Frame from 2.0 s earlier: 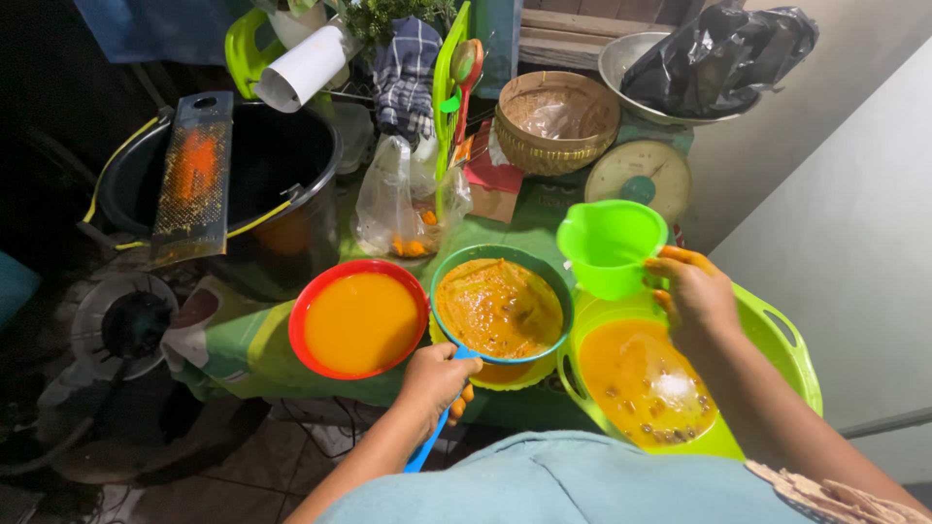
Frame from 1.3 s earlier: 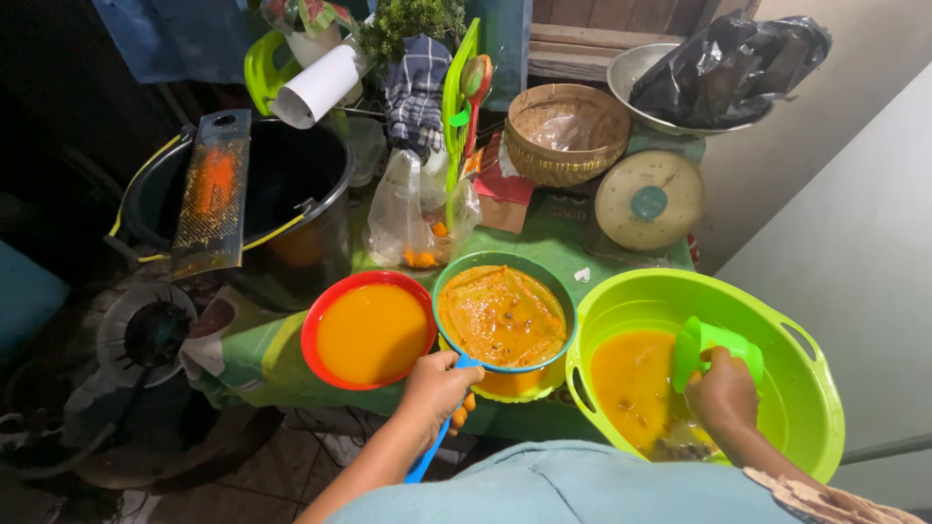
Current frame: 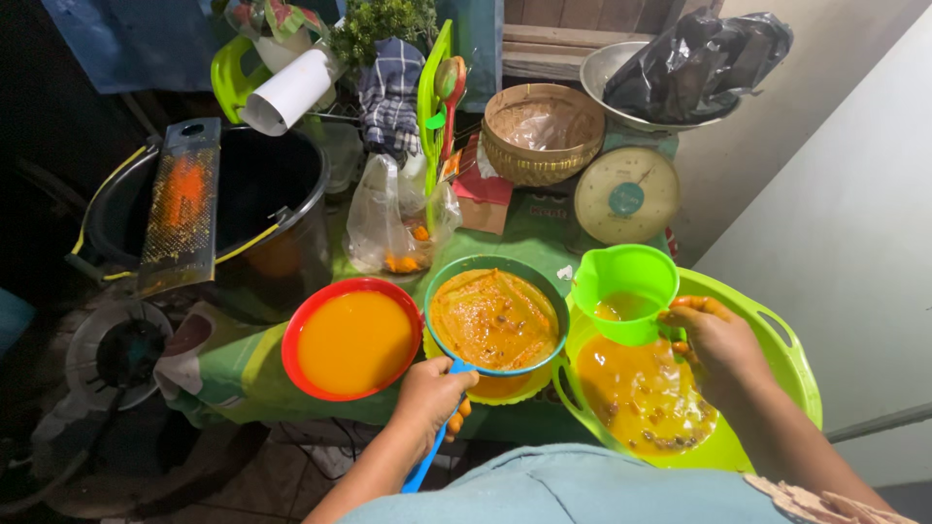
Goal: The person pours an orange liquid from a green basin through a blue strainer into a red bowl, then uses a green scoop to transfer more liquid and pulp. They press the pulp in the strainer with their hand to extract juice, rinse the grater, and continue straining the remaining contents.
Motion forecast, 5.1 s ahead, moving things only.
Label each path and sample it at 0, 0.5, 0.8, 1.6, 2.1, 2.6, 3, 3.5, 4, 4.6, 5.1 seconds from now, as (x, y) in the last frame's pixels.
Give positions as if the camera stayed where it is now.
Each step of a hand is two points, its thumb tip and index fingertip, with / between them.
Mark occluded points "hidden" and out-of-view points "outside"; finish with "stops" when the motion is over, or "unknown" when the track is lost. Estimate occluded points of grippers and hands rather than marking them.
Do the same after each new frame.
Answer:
green plastic measuring cup: (626, 293) (569, 288) (543, 286) (714, 356) (620, 353) (616, 349) (600, 286) (553, 286) (652, 365) (666, 370) (650, 374)
right hand: (674, 314)/(672, 306) (588, 327)/(592, 305) (565, 346)/(559, 327) (701, 371)/(711, 358) (617, 389)/(626, 380) (647, 371)/(645, 363) (619, 328)/(627, 319) (575, 346)/(573, 332) (688, 373)/(683, 374) (553, 352)/(557, 328) (643, 356)/(634, 345)

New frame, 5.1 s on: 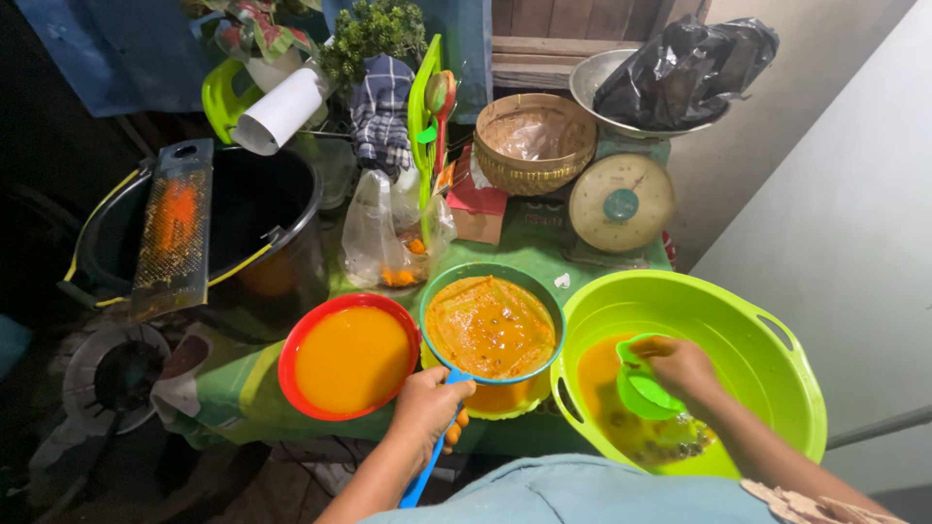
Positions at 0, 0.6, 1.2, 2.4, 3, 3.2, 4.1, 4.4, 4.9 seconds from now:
green plastic measuring cup: (651, 381) (665, 360) (632, 357) (559, 283) (544, 285) (590, 256) (603, 271) (606, 261) (568, 215)
blue-handled strainer: (492, 322) (493, 325) (491, 326) (491, 326) (493, 325) (489, 324) (492, 300) (489, 305) (486, 330)
left hand: (470, 384)/(466, 394) (473, 386)/(467, 396) (470, 387)/(464, 397) (474, 389)/(468, 398) (473, 388)/(469, 398) (470, 385)/(464, 396) (468, 366)/(462, 375) (467, 370)/(461, 379) (465, 391)/(459, 401)
right hand: (643, 363)/(635, 352) (695, 373)/(702, 392) (637, 386)/(652, 385) (577, 332)/(597, 321) (573, 336)/(590, 323) (624, 284)/(619, 296) (639, 292)/(624, 299) (646, 282)/(631, 290) (613, 241)/(602, 250)

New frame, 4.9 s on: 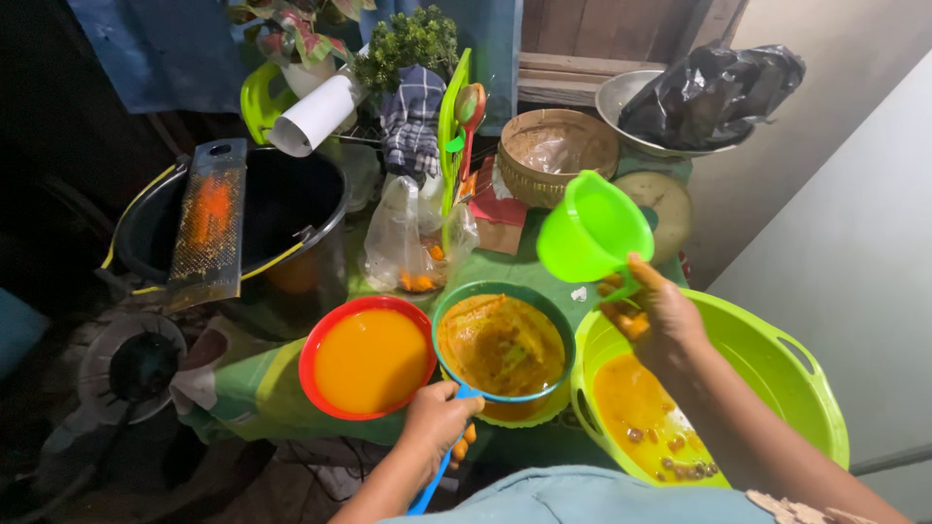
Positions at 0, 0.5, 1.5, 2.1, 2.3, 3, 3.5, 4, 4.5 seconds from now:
green plastic measuring cup: (593, 230) (378, 306) (394, 337) (390, 354) stops
large lime-green basin: (709, 396) (709, 396) (709, 396) (709, 396) (701, 400) (720, 381) (750, 283) (685, 238) (711, 287)
right hand: (634, 258)/(622, 267) (420, 309)/(415, 317) (407, 361)/(413, 363) (650, 333)/(643, 330) (765, 423)/(830, 422) (781, 462)/(787, 466) (844, 358)/(841, 355) (785, 304)/(784, 297) (785, 371)/(774, 365)

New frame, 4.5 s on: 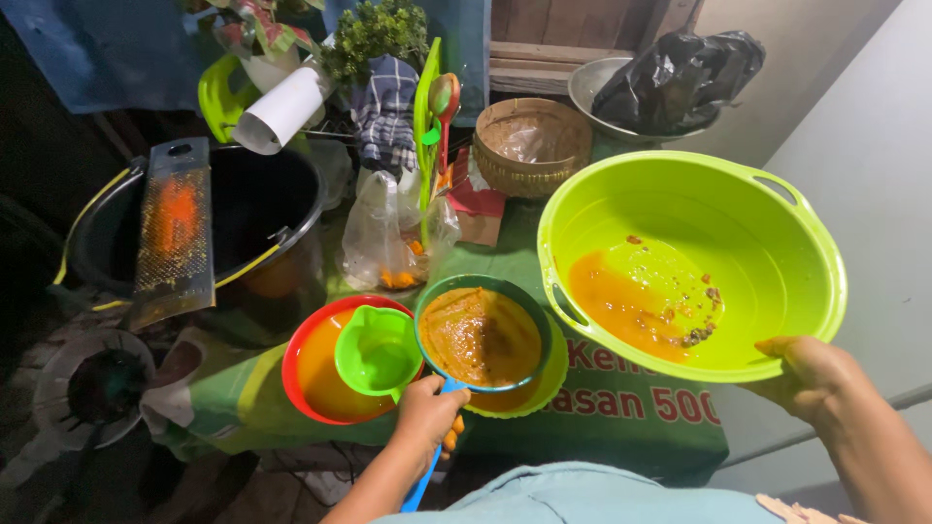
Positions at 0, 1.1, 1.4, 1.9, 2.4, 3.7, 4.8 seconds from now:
blue-handled strainer: (482, 333) (489, 339) (490, 347) (484, 362) (508, 364) stops
large lime-green basin: (690, 266) (672, 375) (675, 374) (672, 390) (671, 387) (692, 343) (668, 327)
left hand: (468, 391)/(461, 401) (478, 403)/(467, 406) (473, 411)/(456, 400) (468, 432)/(432, 395) (606, 428)/(589, 449) (611, 383)/(607, 379) (597, 369)/(593, 364)
right hand: (762, 343)/(751, 337) (737, 438)/(726, 451) (773, 418)/(801, 411) (677, 436)/(689, 414) (638, 451)/(646, 438) (677, 300)/(689, 280) (657, 394)/(641, 387)

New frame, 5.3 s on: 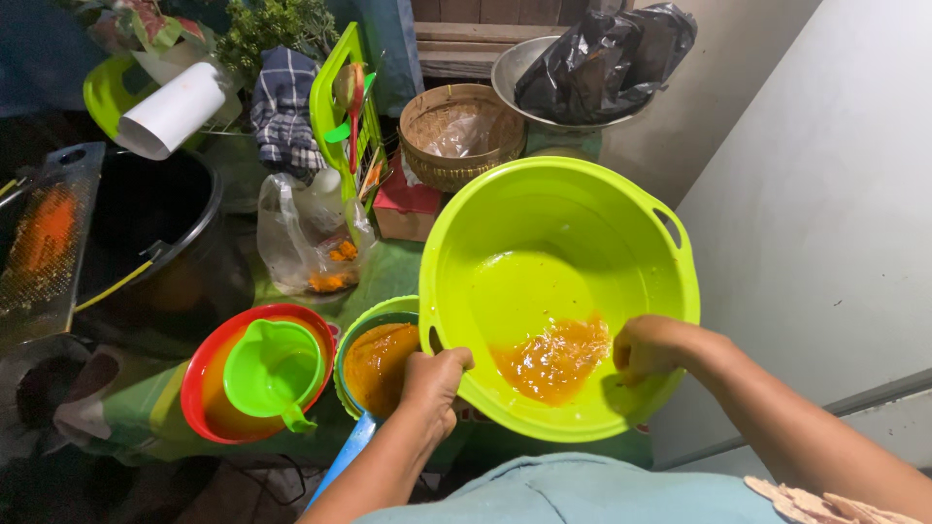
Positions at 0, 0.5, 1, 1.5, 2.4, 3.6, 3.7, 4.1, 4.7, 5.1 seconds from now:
blue-handled strainer: (396, 370) (396, 370) (396, 370) (395, 369) (398, 353) (394, 314) (397, 313) (396, 310) (402, 318) (404, 324)
large lime-green basin: (559, 298) (537, 298) (507, 270) (527, 219) (525, 200) (509, 167) (508, 163) (502, 162) (485, 182) (470, 189)
left hand: (470, 357)/(473, 351) (445, 356)/(449, 353) (408, 322)/(411, 320) (405, 441)/(367, 389) (363, 438)/(364, 402) (360, 384)/(360, 353) (361, 381)/(362, 353) (358, 377)/(360, 349) (360, 384)/(363, 352) (364, 388)/(366, 359)
right hand: (632, 379)/(621, 365) (569, 339)/(555, 325) (592, 325)/(585, 348) (587, 298)/(584, 307) (562, 292)/(562, 301) (553, 263)/(556, 265) (553, 264)/(557, 264) (553, 261)/(553, 265) (552, 275)/(558, 274) (551, 271)/(565, 272)

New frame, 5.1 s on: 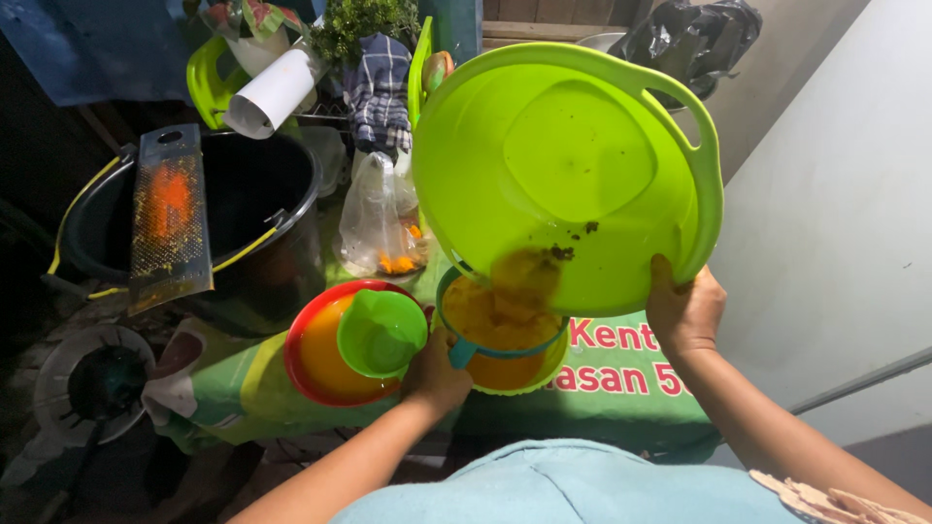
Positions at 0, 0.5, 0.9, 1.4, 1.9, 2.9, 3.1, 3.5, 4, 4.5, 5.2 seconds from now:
blue-handled strainer: (501, 309) (495, 304) (497, 306) (492, 310) (495, 315) (503, 298) (508, 299) (511, 291) (513, 286) (504, 284) (513, 286)
large lime-green basin: (566, 180) (544, 181) (551, 182) (669, 236) (676, 299) stops
left hand: (454, 373)/(453, 346) (453, 369)/(449, 338) (454, 371)/(449, 343) (450, 374)/(448, 354) (456, 387)/(451, 360) (471, 382)/(465, 355) (472, 380)/(470, 357) (480, 378)/(474, 352) (480, 374)/(475, 350) (470, 372)/(466, 346) (468, 370)/(469, 344)
right hand: (656, 256)/(665, 259) (658, 253)/(662, 259) (658, 253)/(665, 259) (692, 325)/(690, 325) (689, 368)/(681, 371) (509, 304)/(519, 269) (495, 340)/(484, 316) (500, 288)/(502, 259) (501, 278)/(498, 250) (501, 265)/(495, 257) (454, 292)/(447, 280)

